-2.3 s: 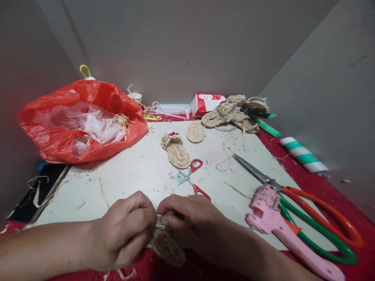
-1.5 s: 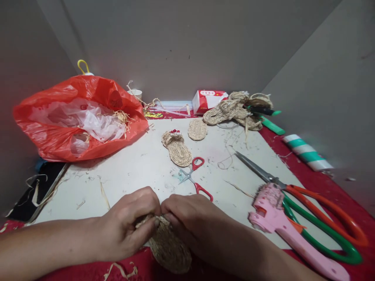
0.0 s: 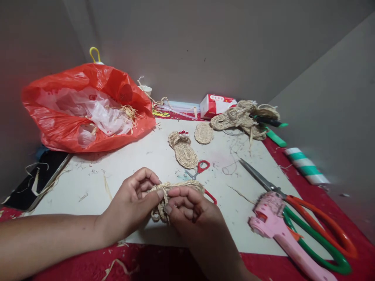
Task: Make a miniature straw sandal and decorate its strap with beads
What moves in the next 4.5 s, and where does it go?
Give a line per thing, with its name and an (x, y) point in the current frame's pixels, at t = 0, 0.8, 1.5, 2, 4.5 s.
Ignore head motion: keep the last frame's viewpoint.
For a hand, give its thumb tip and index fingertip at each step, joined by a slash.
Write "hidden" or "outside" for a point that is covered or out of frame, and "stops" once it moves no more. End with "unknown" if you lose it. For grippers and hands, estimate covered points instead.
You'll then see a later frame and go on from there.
woven straw sandal with plain straps: (170, 195) (177, 195) (172, 198) (176, 198) (162, 192)
small red-handled scissors: (197, 176) (197, 176) (197, 176) (197, 176) (176, 208)
left hand: (166, 189)/(157, 187) (170, 197)/(165, 193) (169, 193)/(162, 192) (170, 200)/(168, 200) (156, 174)/(155, 178)
right hand: (164, 205)/(167, 197) (171, 197)/(172, 209) (166, 200)/(168, 205) (172, 202)/(173, 210) (177, 227)/(171, 224)

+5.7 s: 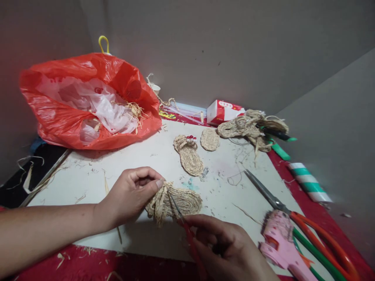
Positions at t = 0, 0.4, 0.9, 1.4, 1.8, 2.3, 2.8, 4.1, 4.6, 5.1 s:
woven straw sandal with plain straps: (173, 202) (173, 201) (172, 204) (173, 205) (173, 205) (175, 204) (177, 204) (178, 204) (180, 207) (177, 205)
small red-handled scissors: (183, 222) (181, 218) (186, 217) (189, 215) (178, 222) (188, 220) (186, 221) (192, 229) (186, 225) (182, 222)
left hand: (166, 183)/(165, 187) (167, 187)/(166, 188) (167, 189)/(165, 192) (167, 190)/(166, 193) (166, 189)/(166, 191) (170, 187)/(166, 191) (170, 191)/(163, 190) (169, 189)/(165, 190) (173, 198)/(165, 196) (165, 198)/(167, 199)
right hand: (177, 237)/(175, 231) (181, 237)/(175, 238) (179, 223)/(186, 240) (184, 222)/(186, 237) (181, 236)/(184, 246) (182, 232)/(185, 235) (196, 242)/(201, 251) (188, 244)/(182, 247) unknown

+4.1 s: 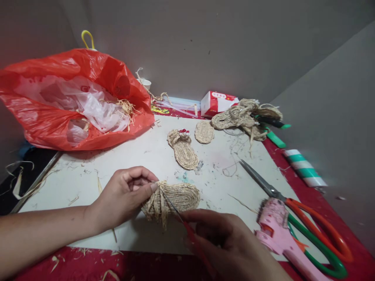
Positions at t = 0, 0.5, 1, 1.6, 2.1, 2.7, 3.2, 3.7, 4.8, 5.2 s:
woven straw sandal with plain straps: (170, 200) (172, 202) (170, 200) (171, 207) (167, 207) (149, 231) (142, 218) (144, 219) (148, 238) (156, 224)
small red-handled scissors: (184, 223) (179, 220) (176, 217) (184, 216) (218, 188) (213, 193) (214, 188) (214, 183) stops
left hand: (160, 185)/(158, 186) (164, 194)/(158, 192) (157, 194)/(159, 195) (164, 198)/(160, 198) (159, 190)/(157, 190) (152, 193)/(152, 182) (145, 185)/(147, 177) (149, 188)/(150, 174) (154, 213)/(156, 194) (160, 215)/(161, 189)

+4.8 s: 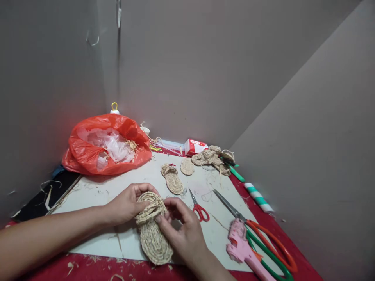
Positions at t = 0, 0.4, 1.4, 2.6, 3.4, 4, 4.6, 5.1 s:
woven straw sandal with plain straps: (154, 229) (158, 223) (159, 223) (158, 228) (164, 222) (166, 222) (168, 218) (166, 215)
left hand: (159, 205)/(159, 200) (161, 213)/(161, 200) (161, 206)/(160, 198) (163, 197)/(159, 194) (165, 205)/(158, 202) (167, 207)/(160, 203) (160, 222)/(164, 196) (160, 220)/(163, 195)
right hand: (160, 216)/(161, 208) (162, 209)/(161, 206) (161, 214)/(162, 211) (168, 212)/(166, 212) (173, 212)/(170, 210) (170, 211)/(170, 205) (173, 207)/(174, 198) (172, 212)/(173, 195)

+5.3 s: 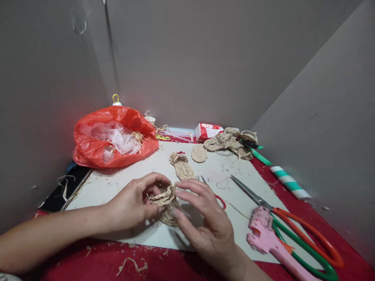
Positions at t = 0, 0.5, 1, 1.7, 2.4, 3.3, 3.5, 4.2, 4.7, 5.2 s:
woven straw sandal with plain straps: (166, 205) (164, 220) (167, 219) (161, 246) (158, 233) (154, 241) (156, 245) (154, 243) (152, 237) (159, 220)
left hand: (163, 211)/(170, 188) (168, 198)/(170, 187) (169, 205)/(168, 186) (166, 209)/(169, 194) (159, 211)/(171, 195) (156, 210)/(173, 198) (156, 217)/(173, 212) (153, 217)/(163, 214) (153, 211)/(164, 206) (164, 205)/(163, 191)
right hand: (179, 207)/(174, 194) (171, 210)/(164, 200) (175, 210)/(169, 197) (176, 223)/(165, 223) (175, 219)/(164, 213) (179, 231)/(168, 224) (178, 238)/(168, 227) (171, 232)/(168, 228) (178, 236)/(166, 230) (170, 212)/(167, 202)

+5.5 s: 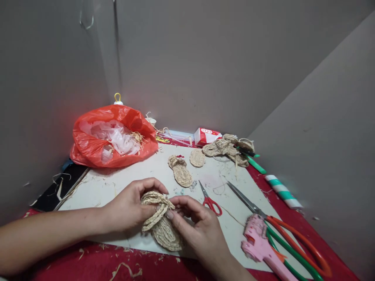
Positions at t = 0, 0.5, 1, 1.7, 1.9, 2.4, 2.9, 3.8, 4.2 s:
woven straw sandal with plain straps: (162, 222) (162, 224) (180, 200) (189, 225) (181, 218) (174, 196) (167, 210) (168, 211) (173, 215)
left hand: (165, 215)/(166, 197) (171, 209)/(165, 196) (159, 188)/(168, 180) (179, 204)/(193, 204) (172, 202)/(180, 201) (177, 206)/(177, 203) (169, 199)/(172, 203) (171, 201)/(169, 212) (178, 204)/(178, 216)
right hand: (170, 212)/(168, 207) (166, 213)/(167, 212) (190, 192)/(192, 195) (201, 213)/(203, 219) (189, 208)/(194, 214) (181, 198)/(185, 198) (175, 200)/(176, 201) (177, 198)/(178, 201) (184, 196)/(184, 199)

